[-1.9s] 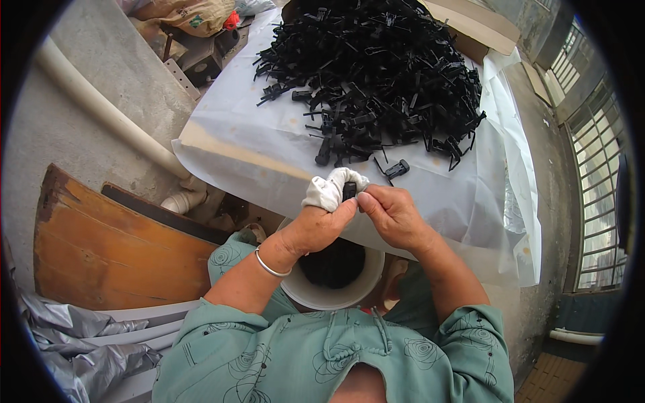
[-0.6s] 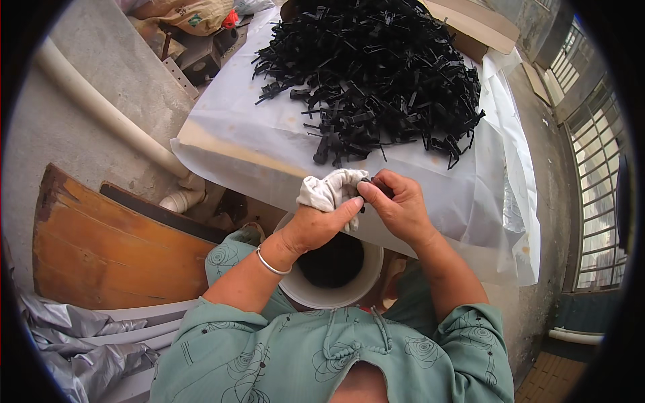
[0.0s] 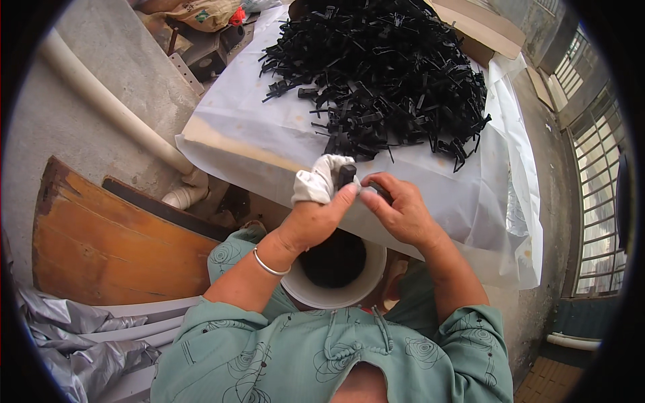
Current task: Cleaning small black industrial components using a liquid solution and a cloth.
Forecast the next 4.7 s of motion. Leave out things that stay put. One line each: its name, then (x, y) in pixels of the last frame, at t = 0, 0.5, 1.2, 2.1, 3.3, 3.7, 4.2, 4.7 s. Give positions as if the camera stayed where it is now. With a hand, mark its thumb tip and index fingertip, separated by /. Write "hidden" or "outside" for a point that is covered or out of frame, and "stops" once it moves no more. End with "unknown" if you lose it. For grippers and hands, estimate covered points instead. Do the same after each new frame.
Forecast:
black plastic component: (347, 177) (360, 188) (360, 229) hidden hidden hidden hidden hidden
black plastic component: hidden hidden (382, 140) (356, 175) (335, 169) (342, 181) (320, 190) hidden
left hand: (354, 187)/(351, 162) (363, 197)/(371, 178) (354, 214)/(363, 202) (353, 179)/(352, 164) (340, 174)/(342, 156) (347, 192)/(355, 178) (324, 203)/(329, 184) (334, 192)/(346, 188)
right hand: (366, 197)/(366, 194) (367, 194)/(374, 193) (367, 133)/(373, 132) (348, 208)/(355, 192) (364, 195)/(365, 185) (358, 186)/(363, 190) (327, 188)/(338, 203) (389, 141)/(383, 146)

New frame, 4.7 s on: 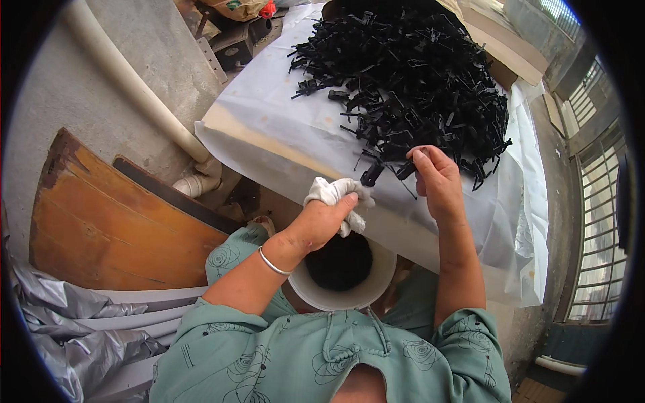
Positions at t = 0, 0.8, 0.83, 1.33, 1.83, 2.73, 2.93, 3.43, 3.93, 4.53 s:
black plastic component: (405, 170) (393, 194) (393, 194) (377, 186) (375, 191) (377, 194) (368, 190) (368, 195) hidden hidden
black plastic component: (371, 174) (371, 174) (371, 174) (371, 174) (371, 174) (371, 174) (371, 174) (371, 174) (388, 173) (378, 186)
left hand: (356, 196)/(367, 193) (375, 191)/(375, 187) (376, 190)/(376, 187) (374, 192)/(378, 179) (372, 199)/(374, 180) (377, 204)/(392, 187) (374, 202)/(382, 186) (367, 209)/(376, 193) (378, 222)/(383, 201) (370, 192)/(370, 172)
right hand: (415, 151)/(408, 155) (403, 177)/(394, 177) (403, 177)/(395, 177) (374, 208)/(382, 195) (380, 193)/(382, 200) (384, 193)/(389, 191) (384, 191)/(388, 198) (376, 199)/(378, 210) (407, 178)/(409, 173) (385, 214)/(380, 202)

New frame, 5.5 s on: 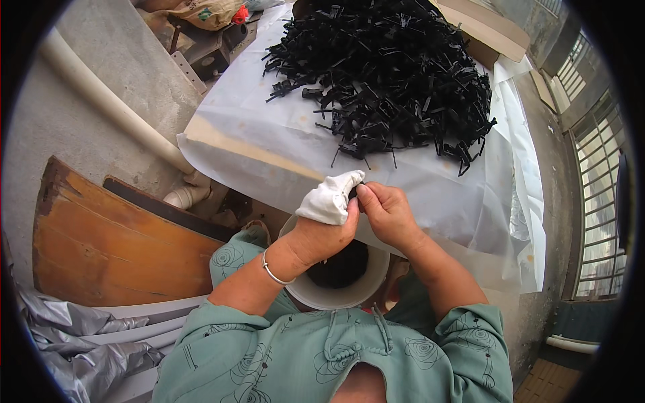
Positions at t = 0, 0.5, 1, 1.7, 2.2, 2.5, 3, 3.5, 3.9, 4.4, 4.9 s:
black plastic component: (356, 190) (336, 170) (350, 185) hidden hidden hidden hidden hidden hidden hidden hidden
black plastic component: hidden hidden hidden (373, 148) (373, 192) (365, 180) (362, 185) (353, 186) (345, 175) (353, 190) (345, 187)
left hand: (354, 200)/(358, 178) (343, 180)/(347, 159) (353, 196)/(359, 178) (351, 197)/(358, 188) (363, 195)/(368, 183) (362, 190)/(365, 172) (362, 196)/(364, 179) (356, 198)/(354, 178) (352, 186)/(347, 164) (354, 201)/(367, 182) (347, 200)/(352, 182)
right hand: (358, 189)/(359, 206) (364, 196)/(365, 191) (360, 190)/(367, 201) (385, 155)/(388, 141) (382, 201)/(377, 182) (359, 199)/(373, 193) (368, 183)/(374, 192) (357, 185)/(360, 203) (364, 204)/(362, 194) (362, 192)/(370, 187) (348, 191)/(354, 201)

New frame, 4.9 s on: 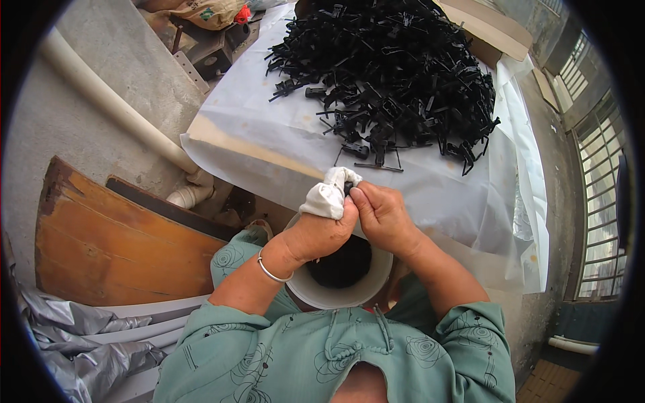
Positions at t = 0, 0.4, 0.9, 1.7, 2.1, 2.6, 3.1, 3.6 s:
black plastic component: hidden (380, 145) (351, 175) (359, 185) (362, 185) (347, 172) (359, 184) (356, 192)
left hand: (350, 200)/(356, 182) (355, 211)/(363, 189) (344, 166)/(352, 158) (361, 195)/(359, 171) (362, 197)/(362, 172) (354, 180)/(351, 159) (359, 193)/(370, 177) (361, 204)/(366, 185)
right hand: (352, 191)/(358, 201) (381, 153)/(387, 153) (367, 199)/(372, 189) (362, 186)/(363, 200) (368, 184)/(366, 202) (370, 187)/(371, 188) (366, 195)/(373, 197) (365, 194)/(371, 205)

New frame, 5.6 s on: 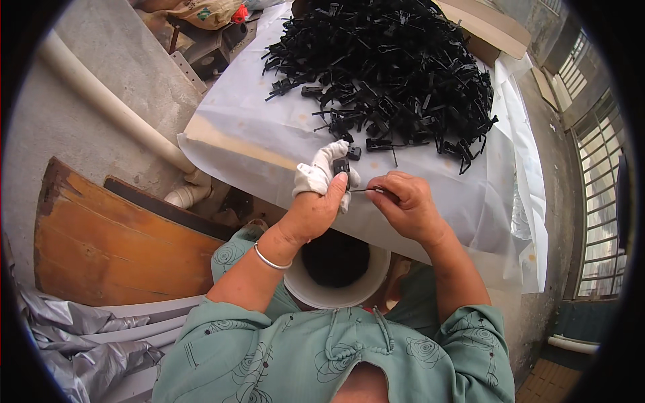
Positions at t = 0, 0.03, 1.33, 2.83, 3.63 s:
black plastic component: (342, 133) (342, 133) (355, 175) (353, 183) (346, 180)
left hand: (348, 178)/(352, 158) (349, 179)/(353, 159) (310, 171)/(322, 170) (355, 194)/(354, 172) (346, 191)/(359, 174)
right hand: (368, 196)/(368, 189) (368, 195)/(368, 187) (363, 178)/(369, 163) (357, 184)/(360, 198) (356, 197)/(367, 192)

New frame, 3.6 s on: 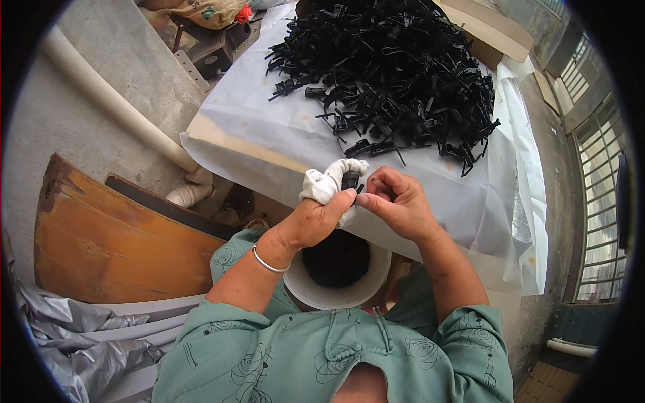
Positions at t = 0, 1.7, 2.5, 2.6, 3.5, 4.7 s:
black plastic component: (357, 149) (357, 181) (355, 186) (355, 186) (345, 175) hidden
black plastic component: (381, 148) (381, 148) (381, 148) (381, 148) (381, 148) (377, 166)
left hand: (349, 192)/(362, 175) (355, 193)/(359, 171) (354, 197)/(355, 173) (353, 196)/(355, 172) (348, 184)/(356, 159) (345, 184)/(353, 174)
right hand: (358, 198)/(370, 194) (364, 178)/(373, 194) (358, 188)/(355, 204) (357, 186)/(353, 203) (369, 191)/(371, 184) (402, 166)/(409, 167)

